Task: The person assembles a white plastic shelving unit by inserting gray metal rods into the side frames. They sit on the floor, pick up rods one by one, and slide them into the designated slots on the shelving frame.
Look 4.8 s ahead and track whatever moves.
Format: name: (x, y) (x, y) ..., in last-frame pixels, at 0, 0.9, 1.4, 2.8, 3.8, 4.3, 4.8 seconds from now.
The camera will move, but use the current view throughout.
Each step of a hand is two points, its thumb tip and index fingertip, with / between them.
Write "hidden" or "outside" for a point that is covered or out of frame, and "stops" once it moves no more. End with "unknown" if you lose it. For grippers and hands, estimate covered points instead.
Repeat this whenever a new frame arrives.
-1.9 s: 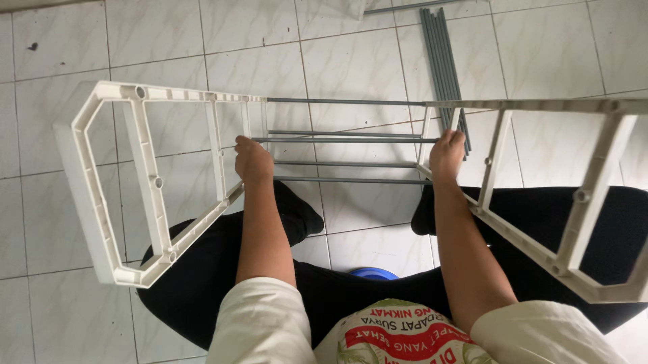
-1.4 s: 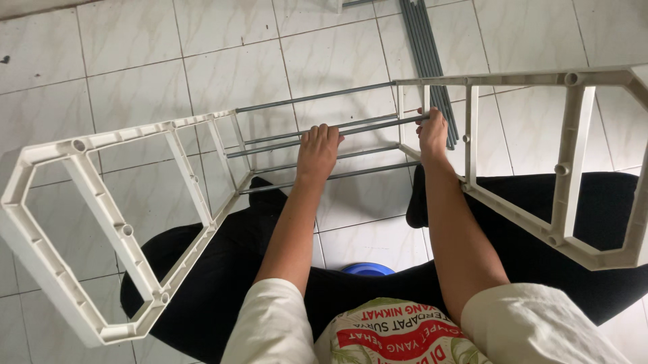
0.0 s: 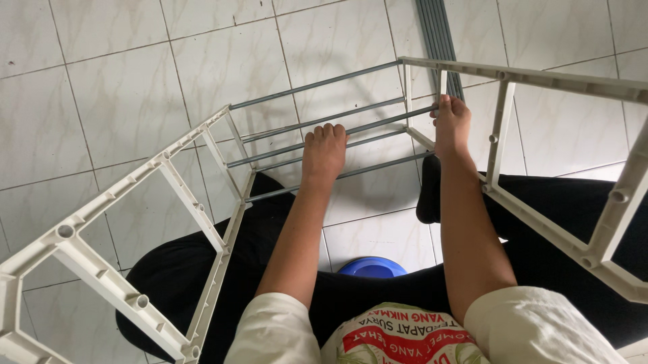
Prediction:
white shelving frame with gray rods: (329, 147) (319, 153) (315, 154) (329, 148) (320, 137) (322, 137) (338, 147)
gray metal rod: (332, 135) (318, 148) (315, 151) (331, 143) (322, 131) (334, 138) (337, 144)
left hand: (344, 136)/(336, 138) (429, 121)/(415, 116) (428, 122)/(410, 123) (378, 134)/(358, 140) (362, 151)/(345, 124) (397, 183)/(392, 179) (441, 196)/(432, 189)
right hand: (445, 96)/(435, 100) (441, 101)/(430, 104) (440, 100)/(430, 103) (416, 110)/(430, 126) (393, 126)/(423, 104) (408, 189)/(408, 189) (450, 194)/(452, 194)

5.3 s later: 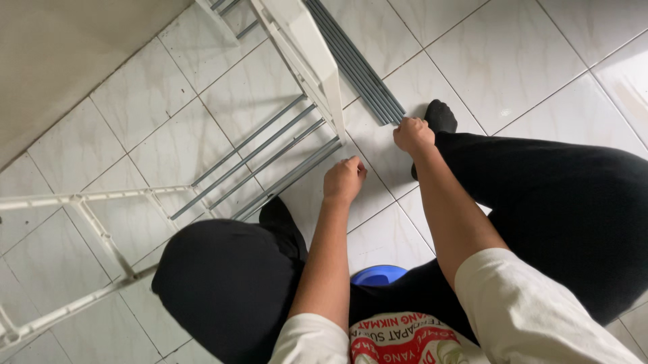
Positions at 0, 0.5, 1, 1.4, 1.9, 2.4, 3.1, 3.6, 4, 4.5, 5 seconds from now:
white shelving frame with gray rods: (253, 162) (253, 162) (253, 162) (253, 162) (253, 162) (253, 162) (253, 195) (259, 187) (267, 197) (271, 198) (277, 193)
gray metal rod: (243, 162) (243, 162) (243, 162) (243, 162) (243, 162) (243, 162) (241, 190) (254, 188) (257, 189) (258, 194) (266, 190)
gray metal rod: hidden (351, 56) (353, 66) (350, 60) (322, 155) (250, 189) (249, 173) (233, 197) (235, 204) (226, 184) (240, 182)
left hand: (364, 172)/(360, 171) (362, 165)/(358, 166) (368, 159)/(363, 165) (369, 147)/(359, 127) (344, 172)/(343, 168) (171, 232)/(170, 229) (203, 277)/(195, 283) (163, 247)/(128, 250) (142, 239)/(114, 239) (126, 238)/(124, 231) (136, 232)/(148, 230)
right hand: (399, 128)/(404, 128) (394, 124)/(402, 123) (389, 131)/(392, 132) (364, 136)/(360, 141) (375, 149)/(376, 142) (292, 221)/(316, 219) (239, 198)/(253, 187) (228, 217)/(238, 215) (229, 220)/(236, 220) (202, 204)/(211, 197) (174, 212)/(189, 199)

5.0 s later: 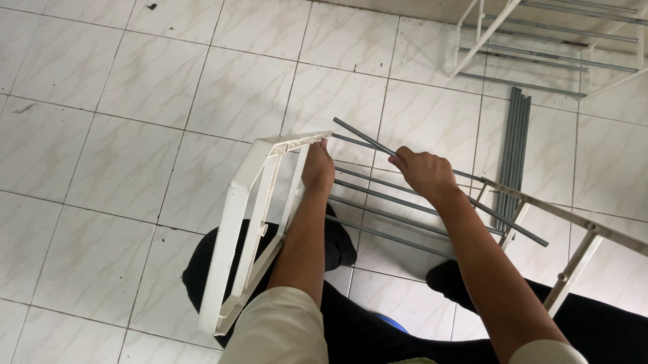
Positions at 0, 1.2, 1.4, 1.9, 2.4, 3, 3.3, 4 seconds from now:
white shelving frame with gray rods: (405, 202) (405, 211) (404, 211) (402, 217) stops
right hand: (390, 160)/(406, 161) (390, 160)/(395, 176) (382, 172)/(395, 165) (381, 160)/(389, 175) (372, 155)/(383, 172) (367, 155)/(379, 171) (362, 161)/(378, 165) (359, 152)/(368, 166)

